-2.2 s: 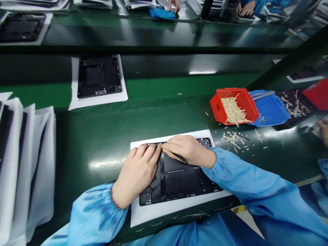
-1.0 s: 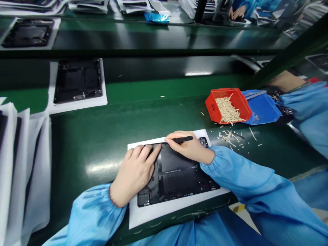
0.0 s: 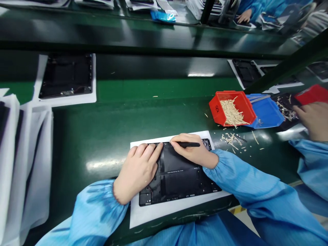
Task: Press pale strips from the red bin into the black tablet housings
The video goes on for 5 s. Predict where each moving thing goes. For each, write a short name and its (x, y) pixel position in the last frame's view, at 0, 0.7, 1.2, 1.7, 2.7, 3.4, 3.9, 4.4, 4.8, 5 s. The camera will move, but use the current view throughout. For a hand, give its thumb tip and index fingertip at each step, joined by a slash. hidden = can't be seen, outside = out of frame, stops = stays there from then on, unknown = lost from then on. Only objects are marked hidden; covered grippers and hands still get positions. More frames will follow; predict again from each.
black tweezers: (187, 144) (183, 149) (179, 148) (173, 150) (176, 147) (280, 110) (292, 123) hidden hidden hidden
left hand: (155, 159)/(162, 143) (155, 159)/(159, 150) (152, 156)/(155, 142) (153, 149)/(155, 144) (152, 147)/(154, 144) (150, 147)/(156, 136) unknown
right hand: (174, 143)/(171, 145) (171, 147)/(166, 148) (166, 148)/(161, 148) (161, 149)/(157, 150) (163, 147)/(159, 148) (264, 103)/(251, 106) (298, 116)/(272, 114) (243, 144)/(240, 145) (253, 148)/(246, 143) (251, 147)/(244, 140)

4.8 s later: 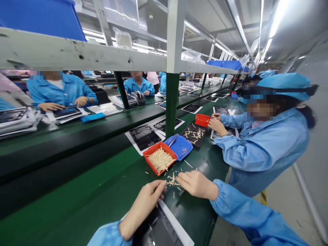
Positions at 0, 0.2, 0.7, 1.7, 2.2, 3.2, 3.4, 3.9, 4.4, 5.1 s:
black tweezers: hidden hidden hidden (170, 162) (170, 163) (186, 149) (177, 154) (180, 163) (170, 188) (169, 178)
thin strip with pale backing: hidden (168, 183) (154, 168) (156, 169) (157, 168) (155, 152) (159, 153) (156, 165) (148, 189) (148, 186)
left hand: (167, 184)/(169, 190) (170, 182)/(170, 191) (157, 172)/(159, 171) (156, 172)/(156, 170) (153, 171)/(154, 168) (155, 153)/(156, 153) (159, 155)/(161, 151) (157, 168)/(157, 164) (144, 187)/(149, 182) (146, 187)/(152, 184)
right hand: (181, 182)/(177, 180) (175, 185)/(171, 182) (159, 173)/(157, 174) (162, 162)/(162, 166) (162, 165)/(163, 171) (180, 147)/(177, 148) (175, 153)/(172, 154) (178, 154)/(167, 158) (155, 188)/(154, 190) (156, 178)/(155, 180)

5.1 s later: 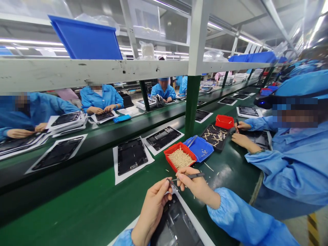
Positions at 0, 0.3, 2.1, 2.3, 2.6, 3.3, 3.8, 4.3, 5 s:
black tweezers: (191, 176) (195, 177) (214, 163) (195, 179) (169, 201) (135, 212) (134, 212) (133, 217) (144, 209)
right hand: (179, 175)/(178, 177) (181, 174)/(180, 177) (203, 158)/(200, 161) (180, 183)/(181, 186) (157, 212)/(159, 215) (123, 225)/(124, 227) (123, 224)/(122, 228) (122, 227)/(121, 232) (132, 216)/(132, 222)

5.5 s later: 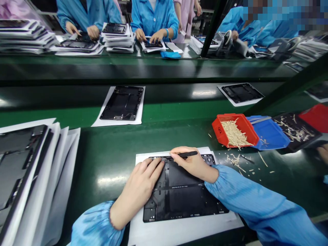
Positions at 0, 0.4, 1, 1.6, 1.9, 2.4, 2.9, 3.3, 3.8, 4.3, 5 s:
black tweezers: (186, 154) (185, 154) (182, 159) (185, 157) (184, 162) (191, 153) (189, 153) (188, 156) (187, 160) (189, 160) (191, 159)
left hand: (155, 175)/(163, 162) (155, 173)/(164, 159) (157, 172)/(166, 158) (158, 172)/(167, 158) (158, 172)/(166, 158) (159, 170)/(168, 158) (158, 171)/(168, 158) (159, 170)/(169, 157) (160, 170)/(169, 157) (160, 170)/(166, 159) (157, 164)/(161, 155)
right hand: (173, 154)/(170, 156) (174, 153)/(170, 156) (174, 157)/(169, 158) (174, 155)/(171, 157) (174, 160)/(169, 160) (179, 153)/(178, 157) (178, 153)/(174, 154) (178, 154)/(174, 156) (178, 158)/(173, 158) stops

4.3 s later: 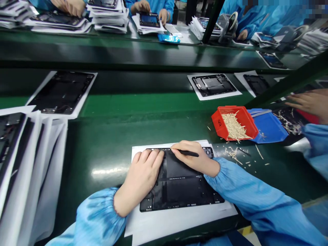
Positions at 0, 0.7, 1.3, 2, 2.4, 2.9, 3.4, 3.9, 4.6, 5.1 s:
black tweezers: (187, 153) (189, 152) (179, 152) (179, 153) (179, 154) (179, 154) (204, 144) (269, 130) (312, 140) (250, 151)
black tablet housing on white sheet: (214, 85) (214, 85) (214, 85) (214, 85) (214, 85) (214, 85) (214, 85) (214, 85) (230, 67) hidden
left hand: (157, 163)/(163, 152) (153, 157)/(158, 147) (157, 153)/(161, 148) (158, 155)/(160, 150) (158, 154)/(159, 150) (158, 154)/(160, 150) (159, 152)/(156, 152) (165, 115)/(161, 110) (179, 86)/(175, 81) unknown
right hand: (175, 151)/(171, 152) (175, 150)/(172, 153) (167, 151)/(163, 154) (167, 153)/(164, 155) (167, 154)/(164, 155) (167, 153)/(162, 154) (187, 145)/(183, 144) (260, 123)/(252, 126) (307, 134)/(288, 131) (249, 154)/(245, 154)

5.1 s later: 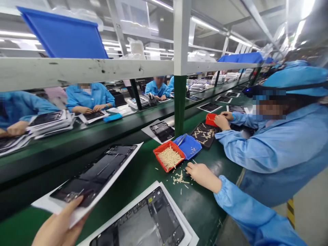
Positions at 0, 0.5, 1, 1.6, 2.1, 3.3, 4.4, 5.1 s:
black tweezers: (191, 168) (192, 170) (177, 158) (177, 155) (178, 155) (177, 159) (180, 154) (141, 205)
thin strip with pale backing: hidden hidden (169, 168) (168, 155) (170, 155) (169, 158) (156, 180) hidden
right hand: (191, 172)/(190, 173) (192, 171)/(189, 171) (168, 163)/(171, 167) (170, 156)/(173, 162) (173, 156)/(173, 160) (172, 158)/(170, 157) (176, 154)/(176, 155) (119, 218)/(124, 227)

